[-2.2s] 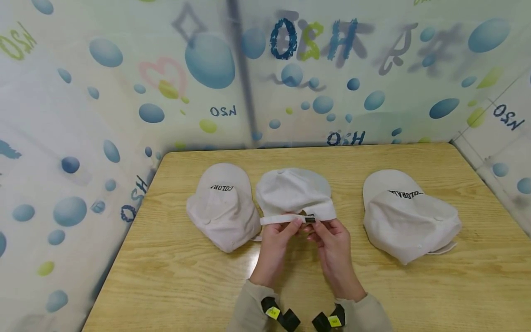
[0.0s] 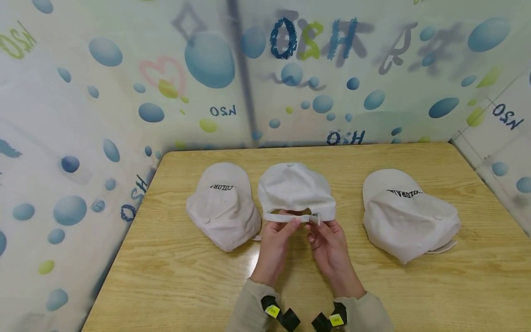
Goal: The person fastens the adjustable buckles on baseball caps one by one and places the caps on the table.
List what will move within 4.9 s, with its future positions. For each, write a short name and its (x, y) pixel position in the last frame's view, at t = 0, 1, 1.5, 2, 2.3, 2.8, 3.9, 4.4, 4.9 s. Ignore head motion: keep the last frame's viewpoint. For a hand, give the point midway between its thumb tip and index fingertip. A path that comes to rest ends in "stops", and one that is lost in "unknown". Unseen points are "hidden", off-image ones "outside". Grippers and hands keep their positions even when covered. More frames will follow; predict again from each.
left hand: (294, 220) (293, 212) (285, 213) (281, 217) (282, 215) (283, 215) (289, 216) (282, 215) (282, 214)

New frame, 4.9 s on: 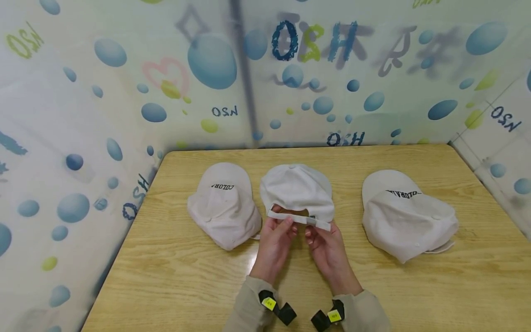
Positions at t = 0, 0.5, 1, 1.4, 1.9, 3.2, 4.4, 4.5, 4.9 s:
left hand: (282, 214) (284, 214) (285, 215) (288, 217) (291, 218) (286, 216) (296, 223) stops
right hand: (311, 221) (308, 223) (306, 222) (304, 223) (303, 223) (309, 223) (301, 226) stops

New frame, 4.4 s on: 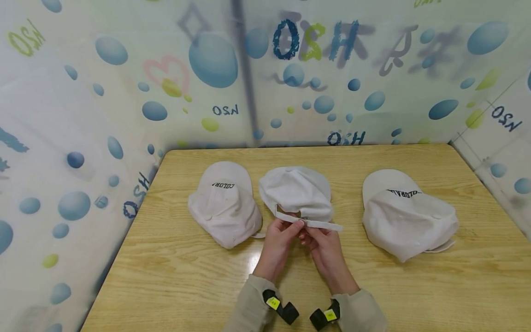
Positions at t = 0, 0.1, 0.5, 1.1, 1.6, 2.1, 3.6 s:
left hand: (297, 221) (296, 221) (296, 220) (296, 219) (293, 217) (278, 207) unknown
right hand: (301, 225) (300, 225) (300, 225) (301, 223) (309, 219) (329, 210) unknown

